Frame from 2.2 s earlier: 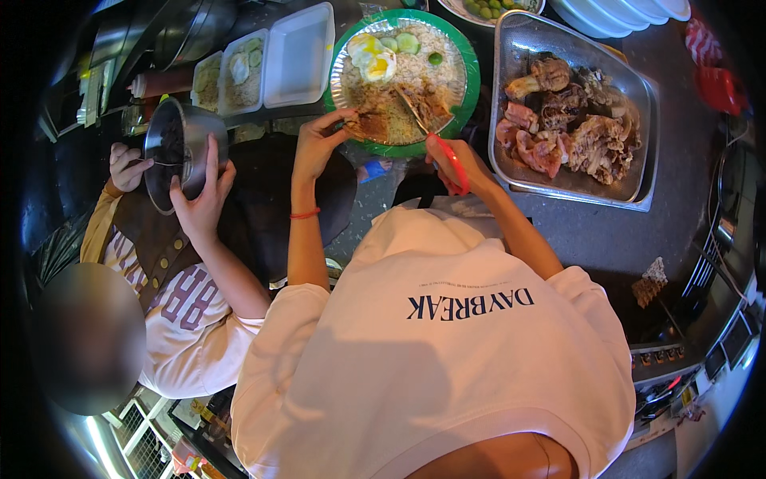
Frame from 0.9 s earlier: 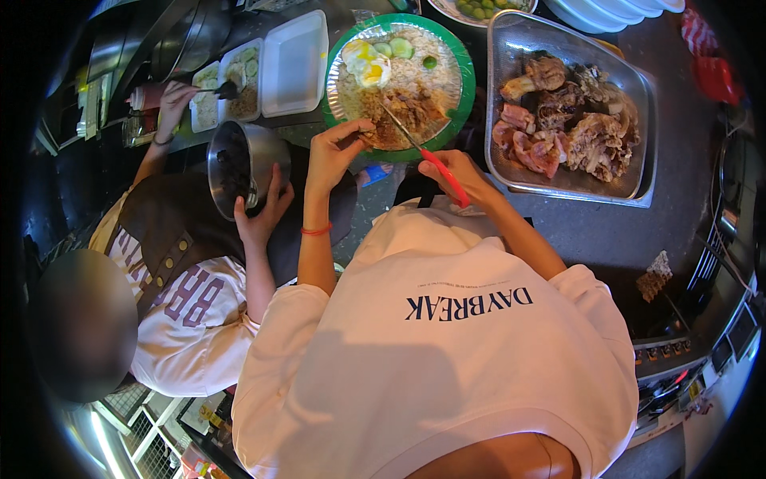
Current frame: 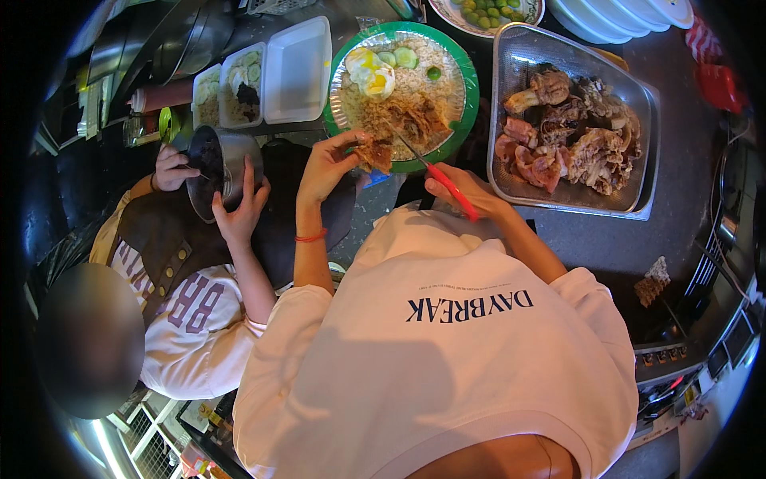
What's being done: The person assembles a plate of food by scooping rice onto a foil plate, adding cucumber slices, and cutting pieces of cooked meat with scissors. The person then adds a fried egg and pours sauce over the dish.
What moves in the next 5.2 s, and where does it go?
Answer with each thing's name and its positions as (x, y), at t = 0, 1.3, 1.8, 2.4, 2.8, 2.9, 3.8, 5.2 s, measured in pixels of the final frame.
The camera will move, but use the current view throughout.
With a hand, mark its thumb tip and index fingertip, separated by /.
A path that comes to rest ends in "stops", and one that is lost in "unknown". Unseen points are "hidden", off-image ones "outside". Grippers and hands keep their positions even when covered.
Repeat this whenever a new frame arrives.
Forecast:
browned piece of cooked meat: (376, 153) (372, 151) (385, 148) (388, 159) (387, 150) (387, 151) (374, 131) (389, 135)
left hand: (360, 156)/(366, 134) (356, 153)/(365, 135) (372, 158)/(369, 136) (371, 158)/(380, 141) (369, 150)/(380, 133) (369, 149)/(379, 132) (366, 143)/(355, 129) (381, 142)/(375, 133)
right hand: (423, 182)/(435, 190) (418, 168)/(431, 184) (423, 192)/(431, 182) (423, 184)/(440, 188) (424, 172)/(442, 187) (425, 172)/(441, 189) (429, 202)/(431, 189) (421, 178)/(426, 187)

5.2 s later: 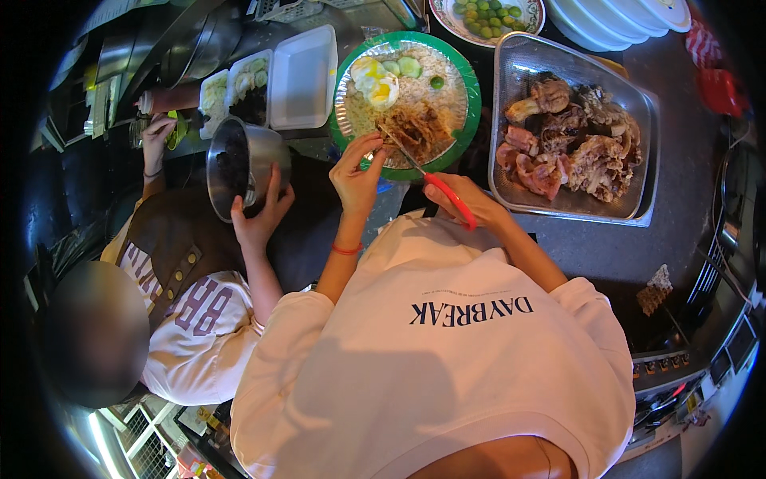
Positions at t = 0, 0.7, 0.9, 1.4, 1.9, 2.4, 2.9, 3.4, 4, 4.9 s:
red-handled scissors: (429, 178) (427, 173) (427, 167) (440, 182) (445, 184) (433, 163) (453, 150) (503, 221) (547, 218) (551, 212)
left hand: (385, 151)/(379, 142) (388, 153)/(388, 143) (386, 150)/(386, 139) (380, 145)/(376, 138) (384, 148)/(373, 128) (370, 173)/(364, 165) (332, 205)/(320, 201) (347, 233)/(342, 227) (412, 158)/(407, 155) (412, 142)/(410, 140)
right hand: (423, 186)/(429, 195) (420, 181)/(436, 197) (418, 172)/(435, 196) (432, 195)/(437, 189) (457, 184)/(447, 209) (435, 160)/(427, 182) (451, 159)/(437, 163) (512, 238)/(483, 210) (540, 222)/(546, 217) (544, 213)/(548, 214)

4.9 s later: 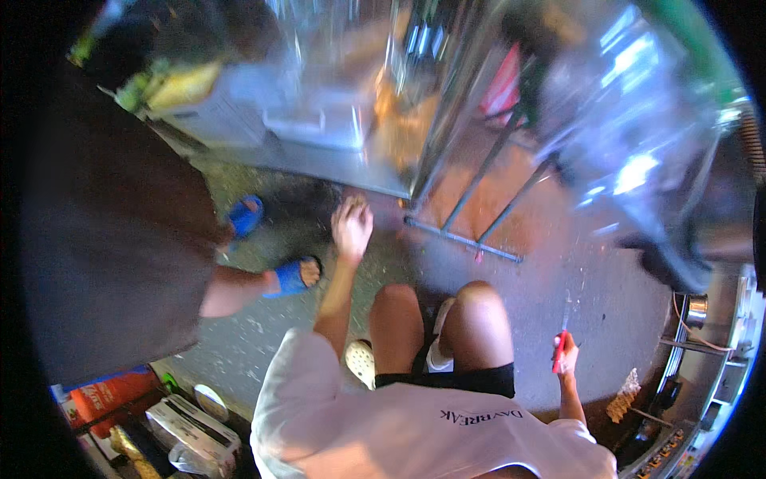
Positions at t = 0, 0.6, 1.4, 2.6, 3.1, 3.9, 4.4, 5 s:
red-handled scissors: (563, 335) (684, 402) hidden hidden hidden hidden hidden hidden
small meat scrap: (356, 204) hidden hidden outside hidden hidden hidden hidden
right hand: (553, 337)/(556, 339) (666, 446)/(676, 395) unknown

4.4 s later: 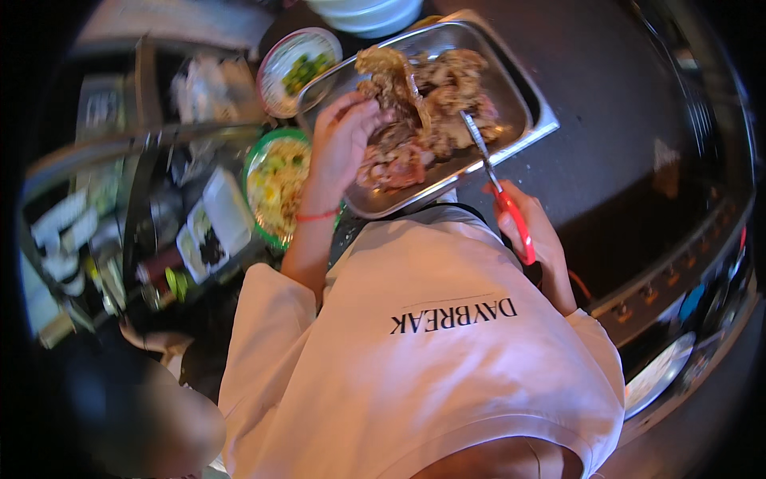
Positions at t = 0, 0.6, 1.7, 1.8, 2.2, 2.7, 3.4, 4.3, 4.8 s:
red-handled scissors: (500, 194) (334, 235) (341, 221) (342, 218) (329, 228) (337, 222) (328, 221) stops
large slice of cooked meat with skin: (393, 84) (272, 236) (303, 216) (301, 214) (294, 220) (298, 214) (307, 217) (287, 208) (280, 218)
left hand: (368, 103)/(379, 103) (284, 256)/(286, 249) (295, 225)/(301, 221) (288, 225)/(293, 219) (285, 229)/(284, 221) (289, 225)/(293, 217) (297, 226)/(303, 221) (286, 221)/(287, 214) (270, 224)/(268, 220)
right hand: (493, 215)/(491, 200) (335, 265)/(347, 238) (331, 234)/(353, 232) (333, 232)/(356, 229) (321, 251)/(343, 229) (327, 242)/(352, 227) (320, 242)/(349, 230) (323, 245)/(351, 228) (320, 240)/(345, 228)

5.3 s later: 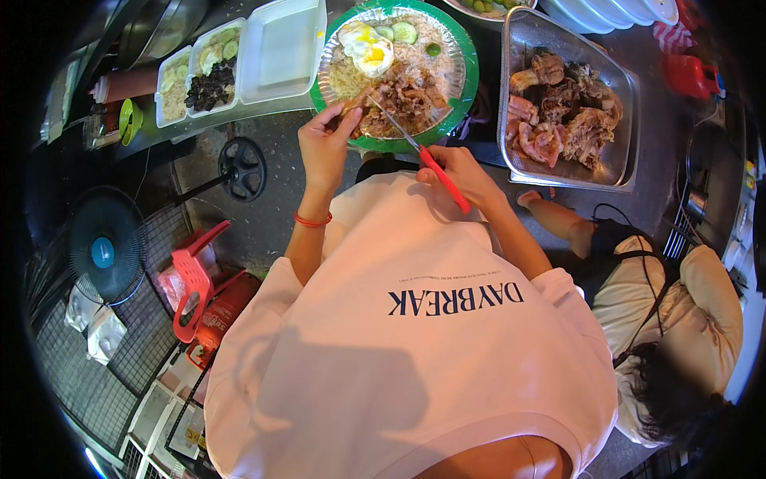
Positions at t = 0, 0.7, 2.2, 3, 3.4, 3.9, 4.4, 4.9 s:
red-handled scissors: (423, 151) (402, 137) (402, 145) (395, 136) (408, 147) (402, 144) (396, 140) (419, 142)
large slice of cooked meat with skin: (366, 101) (369, 110) (364, 113) (356, 108) (350, 102) (355, 109) (361, 115) (364, 105)
left hand: (358, 111)/(355, 102) (361, 108)/(360, 101) (359, 108)/(357, 101) (347, 104)/(342, 97) (341, 98)/(338, 97) (350, 106)/(348, 102) (356, 109)/(354, 106) (357, 99)/(351, 91)
right hand: (411, 177)/(427, 165) (389, 147)/(407, 162) (389, 157)/(407, 166) (387, 139)/(410, 169) (399, 155)/(416, 169) (391, 158)/(408, 161) (388, 148)/(406, 171) (431, 135)/(428, 177)

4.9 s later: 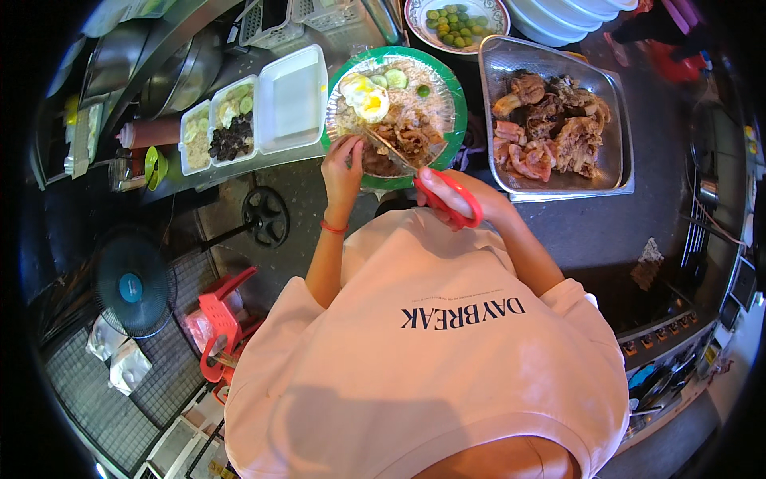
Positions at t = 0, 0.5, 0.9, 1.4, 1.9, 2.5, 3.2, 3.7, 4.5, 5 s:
red-handled scissors: (419, 177) (615, 176) (596, 168) (570, 170) (598, 138) (599, 143) (599, 143) hidden hidden hidden
stack of yellow plastic cups: hidden hidden hidden hidden hidden hidden (50, 154) (72, 119) (55, 157) (63, 183)
left hand: (363, 145)/(356, 138) (368, 165)/(364, 156) (400, 153)/(395, 146) (545, 129)/(545, 120) (377, 155)/(365, 144) (174, 192)/(154, 212) (98, 187)/(93, 195) (74, 125)/(72, 108) (62, 151)/(54, 143) (74, 179)/(62, 169)
right hand: (425, 169)/(431, 208) (606, 164)/(593, 180) (624, 170)/(579, 190) (589, 172)/(561, 186) (594, 124)/(600, 113) (444, 65)/(451, 60) (322, 61)/(329, 58) (182, 90)/(198, 83) (95, 164)/(93, 155) (72, 175)/(72, 170)

